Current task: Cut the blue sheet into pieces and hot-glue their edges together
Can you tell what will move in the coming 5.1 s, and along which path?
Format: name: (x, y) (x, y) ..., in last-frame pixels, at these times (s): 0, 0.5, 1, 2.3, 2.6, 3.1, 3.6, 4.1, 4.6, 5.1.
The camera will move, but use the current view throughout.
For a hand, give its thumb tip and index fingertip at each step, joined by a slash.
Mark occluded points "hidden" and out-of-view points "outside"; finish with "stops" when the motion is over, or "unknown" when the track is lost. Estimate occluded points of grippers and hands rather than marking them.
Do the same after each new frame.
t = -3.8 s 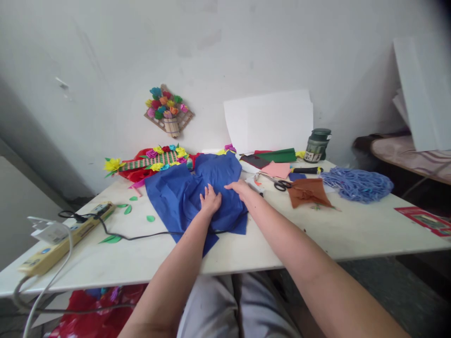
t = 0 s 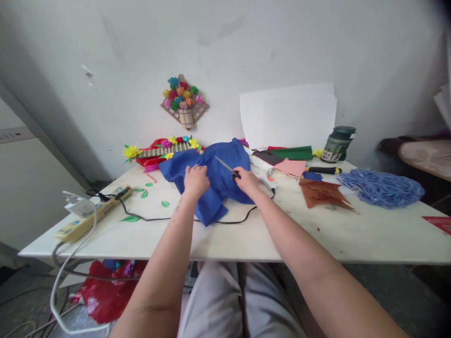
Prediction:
black-handled scissors: (230, 170) (240, 162) (235, 170) (235, 172) (235, 172) (233, 173) (240, 172) (247, 169) (243, 166) (239, 179)
left hand: (206, 178)/(207, 169) (239, 190)/(234, 181) (234, 198)/(228, 185) (211, 193)/(220, 188) (212, 186)/(221, 180) (218, 189)/(221, 183) (220, 193)/(222, 183) (230, 190)/(232, 186) (236, 197)/(233, 182) (225, 194)/(229, 190)
right hand: (236, 177)/(234, 171) (238, 172)/(239, 168) (235, 179)/(237, 174) (235, 181)/(236, 175) (235, 181)/(236, 175) (233, 182)/(235, 175) (239, 181)/(245, 178) (244, 178)/(248, 175) (240, 176)/(244, 172) (239, 189)/(241, 183)

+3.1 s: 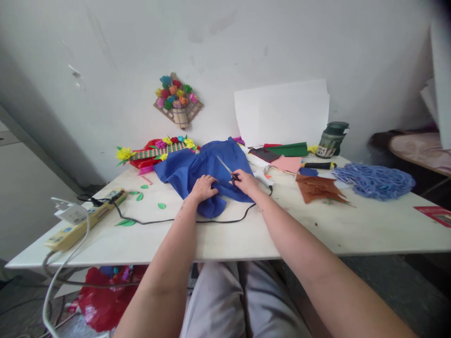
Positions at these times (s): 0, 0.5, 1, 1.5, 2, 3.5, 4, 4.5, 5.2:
black-handled scissors: (230, 172) (237, 171) (244, 167) (239, 164) (236, 177) (252, 170) (264, 186) (252, 189) (249, 189)
left hand: (216, 189)/(218, 182) (218, 193)/(220, 183) (228, 189)/(229, 185) (234, 196)/(231, 181) (223, 193)/(226, 189) (239, 187)/(237, 188) (234, 184)/(233, 184) stops
right hand: (231, 181)/(233, 174) (237, 179)/(242, 176) (241, 176)/(246, 173) (238, 175)/(241, 171) (236, 188)/(238, 182) (247, 172)/(250, 176) (260, 183)/(266, 197) (247, 180)/(254, 197) (246, 180)/(249, 198)

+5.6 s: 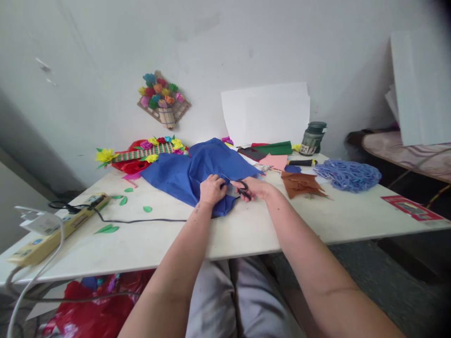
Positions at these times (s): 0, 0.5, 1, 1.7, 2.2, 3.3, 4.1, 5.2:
black-handled scissors: (237, 188) (236, 185) (233, 187) (230, 184) (228, 183) (232, 180) (229, 181) (225, 180)
left hand: (224, 185)/(224, 184) (223, 185)/(224, 184) (223, 185)/(223, 183) (221, 187)/(221, 185) (221, 187)/(221, 185) (215, 182)/(216, 175) (215, 184)/(219, 175) (215, 185)/(218, 178)
right hand: (230, 179)/(237, 192) (232, 176)/(235, 192) (225, 181)/(232, 190) (228, 176)/(230, 190) (226, 174)/(228, 188) (230, 173)/(229, 184) (225, 172)/(225, 185) (222, 169)/(223, 183)

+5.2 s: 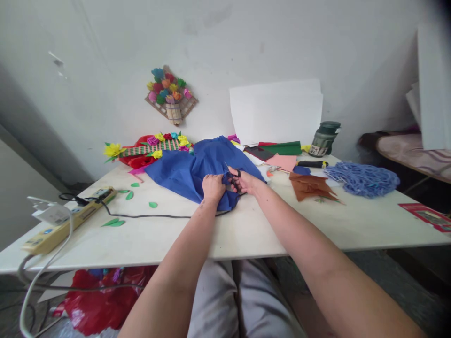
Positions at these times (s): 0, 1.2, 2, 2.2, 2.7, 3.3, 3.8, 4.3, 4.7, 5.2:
black-handled scissors: (231, 178) hidden (228, 166) (229, 165) (229, 165) (229, 166) (232, 163) (237, 174) (229, 176) (225, 175)
left hand: (221, 183)/(224, 177) (217, 179)/(217, 177) (215, 177)/(217, 169) (215, 176)/(219, 171) (223, 176)/(218, 172) (219, 175)/(219, 177) stops

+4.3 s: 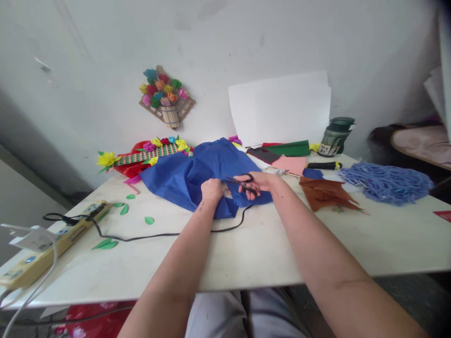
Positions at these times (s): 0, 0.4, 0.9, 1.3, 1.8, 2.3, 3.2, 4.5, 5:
black-handled scissors: (241, 183) (232, 185) (228, 184) (228, 185) (229, 183) (226, 181) (228, 181) (240, 169) (232, 167)
left hand: (224, 184)/(220, 186) (222, 184)/(220, 186) (222, 183)/(220, 185) (221, 182)/(220, 185) (221, 182)/(220, 185) (221, 182)/(220, 185) (220, 182)/(220, 185) (215, 178)/(215, 178) (212, 171)/(213, 170)
right hand: (234, 176)/(239, 192) (226, 174)/(231, 190) (223, 173)/(226, 188) (222, 173)/(226, 188) (225, 171)/(227, 187) (222, 168)/(224, 184) (224, 168)/(225, 184) (230, 165)/(235, 175) (228, 175)/(236, 170)

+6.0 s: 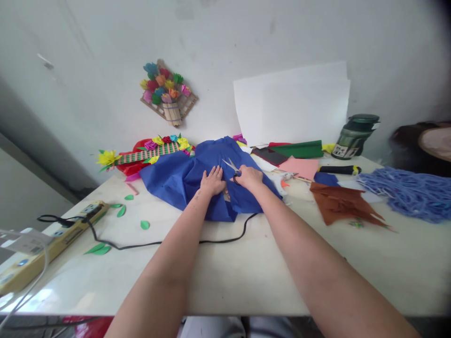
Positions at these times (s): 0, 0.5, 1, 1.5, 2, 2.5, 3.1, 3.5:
blue fabric sheet: (204, 174) (203, 174) (203, 175) (203, 174) (203, 177) (203, 179) (203, 185) (202, 184)
black-handled scissors: (235, 169) (235, 169) (235, 169) (235, 169) (239, 167) (234, 165) (236, 171) (240, 193)
left hand: (224, 180)/(222, 170) (222, 175)/(222, 167) (221, 170)/(221, 164) (222, 171)/(222, 165) (224, 182)/(226, 176) (223, 179)/(226, 175) (228, 193)/(228, 188) (222, 194)/(224, 189)
right hand: (231, 178)/(240, 172) (232, 178)/(240, 173) (231, 178)/(240, 173) (232, 177)/(240, 172) (237, 178)/(245, 170) (234, 176)/(239, 170) (232, 182)/(239, 180) (228, 188)/(238, 199)

